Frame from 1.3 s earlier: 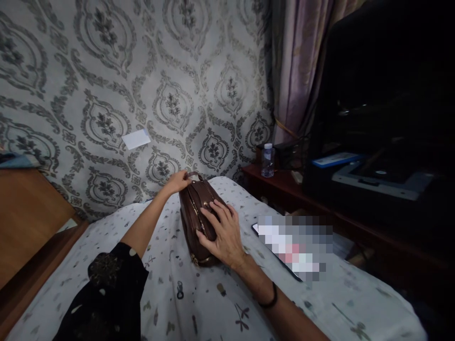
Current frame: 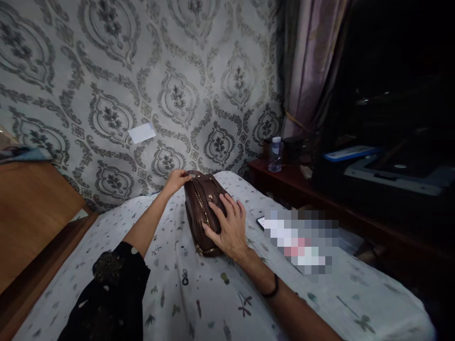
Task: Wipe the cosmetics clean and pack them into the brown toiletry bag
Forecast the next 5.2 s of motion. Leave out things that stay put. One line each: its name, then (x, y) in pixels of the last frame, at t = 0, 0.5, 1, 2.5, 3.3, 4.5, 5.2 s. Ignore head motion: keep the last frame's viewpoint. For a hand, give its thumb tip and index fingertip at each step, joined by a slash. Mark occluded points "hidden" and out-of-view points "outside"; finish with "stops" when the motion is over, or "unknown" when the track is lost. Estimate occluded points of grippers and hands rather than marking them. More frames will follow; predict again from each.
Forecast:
right hand: (205, 221)/(209, 204) (205, 220)/(208, 204) (213, 218)/(217, 199) (218, 213)/(220, 197) (229, 213)/(235, 197) (226, 208)/(228, 200) (223, 213)/(226, 196)

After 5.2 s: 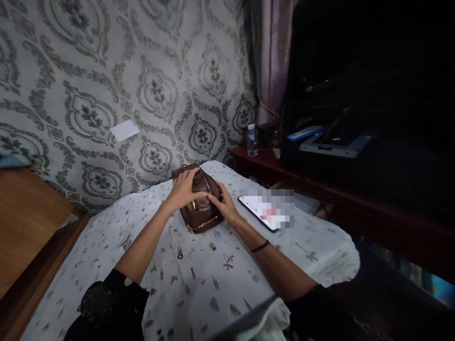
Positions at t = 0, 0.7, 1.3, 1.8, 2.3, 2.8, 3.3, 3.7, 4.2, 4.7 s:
left hand: (205, 192)/(200, 169) (196, 162)/(197, 164) (203, 174)/(202, 170) (203, 181)/(202, 173) (182, 172)/(181, 176) (185, 171)/(184, 173) (183, 177)/(183, 181) (200, 172)/(198, 171) (204, 174)/(200, 178) (190, 177)/(184, 180)
right hand: (208, 194)/(211, 180) (207, 194)/(211, 180) (206, 194)/(211, 180) (206, 195)/(212, 179) (199, 204)/(215, 176) (199, 204)/(214, 177) (199, 204)/(214, 176) (204, 198)/(213, 177) (204, 198)/(213, 177) (196, 209)/(212, 175)

